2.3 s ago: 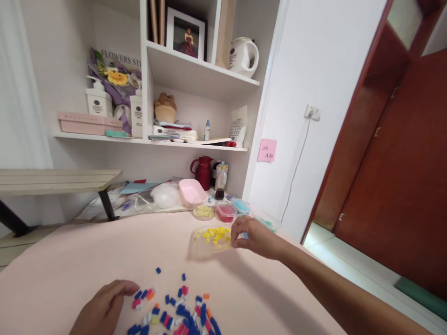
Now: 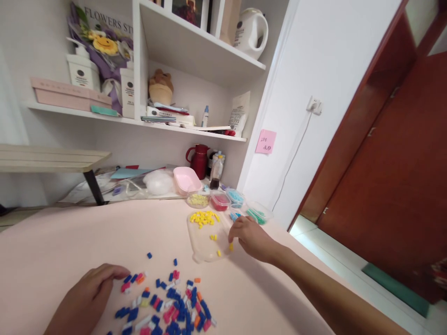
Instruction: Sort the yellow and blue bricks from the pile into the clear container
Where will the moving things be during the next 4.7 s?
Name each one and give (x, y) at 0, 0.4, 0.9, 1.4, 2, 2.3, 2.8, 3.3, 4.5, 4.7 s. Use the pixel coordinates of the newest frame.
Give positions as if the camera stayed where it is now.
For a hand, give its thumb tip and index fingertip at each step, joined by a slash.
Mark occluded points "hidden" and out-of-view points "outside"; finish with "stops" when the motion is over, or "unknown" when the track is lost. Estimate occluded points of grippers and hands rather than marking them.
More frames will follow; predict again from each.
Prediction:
right hand: (244, 242)/(229, 247) (241, 239)/(228, 244) (238, 242)/(225, 247) (231, 245)/(218, 249) (220, 222)/(209, 221) (238, 229)/(231, 238) (235, 230)/(228, 235) (224, 224)/(214, 221) (209, 225)/(201, 227) (205, 216)/(199, 214)

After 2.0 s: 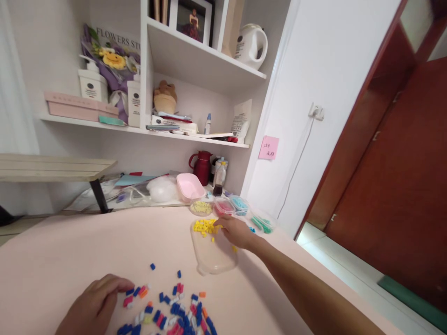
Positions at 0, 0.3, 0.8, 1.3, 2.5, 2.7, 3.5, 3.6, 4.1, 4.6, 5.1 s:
right hand: (225, 230)/(214, 229) (244, 238)/(237, 248) (241, 239)/(234, 244) (230, 233)/(219, 229) (215, 234)/(206, 236) (210, 224)/(204, 222) (209, 226)/(204, 224) (209, 226)/(204, 225) (211, 228)/(206, 227) (207, 226)/(205, 230) (206, 227)/(204, 228)

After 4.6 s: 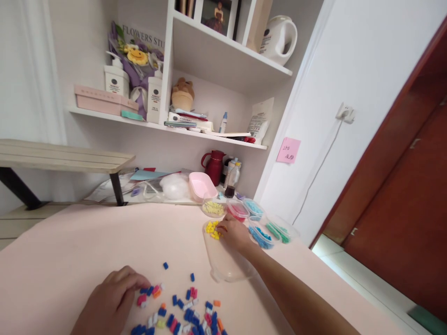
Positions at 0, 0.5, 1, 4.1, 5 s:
right hand: (220, 228)/(218, 231) (219, 229)/(217, 229) (224, 228)/(223, 227) (247, 243)/(240, 242) (236, 240)/(228, 241)

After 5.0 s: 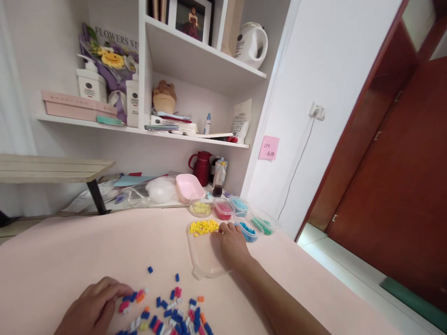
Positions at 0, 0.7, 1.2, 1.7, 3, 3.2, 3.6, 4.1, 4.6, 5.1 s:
pile of mixed-color bricks: (172, 315) (172, 315) (172, 315) (172, 315) outside outside outside outside (162, 326) (160, 310)
left hand: (119, 295)/(130, 297) (119, 293)/(132, 298) (118, 294)/(129, 297) (113, 293)/(127, 289) (121, 290)/(137, 273) (126, 293)/(139, 280) (124, 292)/(138, 283) outside/(103, 315) outside/(144, 297) (143, 262)/(148, 252)
right hand: (221, 238)/(214, 240) (205, 248)/(202, 245) (211, 248)/(199, 238) (211, 286)/(197, 254) outside outside outside outside (210, 323)/(202, 307) (202, 298)/(188, 303)

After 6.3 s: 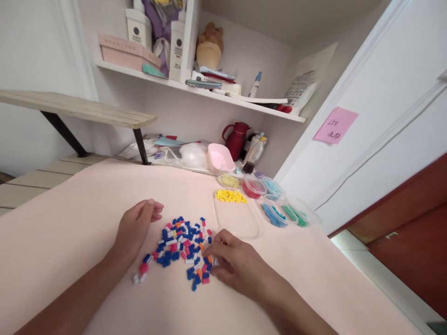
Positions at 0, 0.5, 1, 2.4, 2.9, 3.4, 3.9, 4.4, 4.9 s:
small blue and white brick: hidden (212, 263) (222, 243) (238, 232) stops
small blue brick: hidden hidden hidden hidden (249, 217) (253, 233) stops
small pink brick: hidden hidden hidden hidden (247, 220) (250, 234) (250, 234) (245, 232) (246, 233)
left hand: (155, 201)/(161, 209) (158, 202)/(163, 211) (162, 203)/(165, 213) (164, 206)/(168, 215) (164, 204)/(166, 214) (164, 205)/(166, 214) (163, 205)/(164, 213) (165, 206)/(166, 214) (166, 207)/(168, 215)
right hand: (220, 271)/(204, 259) (222, 264)/(210, 262) (229, 244)/(220, 243) (207, 266)/(199, 266) (253, 220)/(249, 222) (260, 217)/(253, 217) (253, 232)/(250, 231) (252, 222)/(247, 222) (248, 232)/(245, 233)

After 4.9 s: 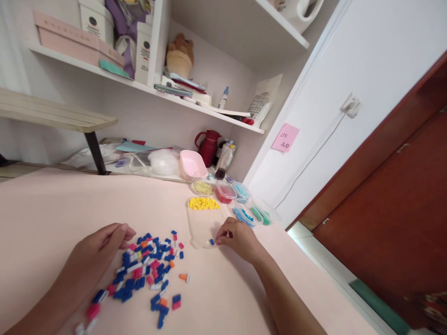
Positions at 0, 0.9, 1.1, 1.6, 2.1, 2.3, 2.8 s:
right hand: (221, 241)/(217, 242) (188, 268)/(177, 272) (191, 255)/(179, 255) (185, 248)/(177, 248) (220, 229)/(216, 230) (220, 232)/(215, 227) (187, 260)/(170, 250)

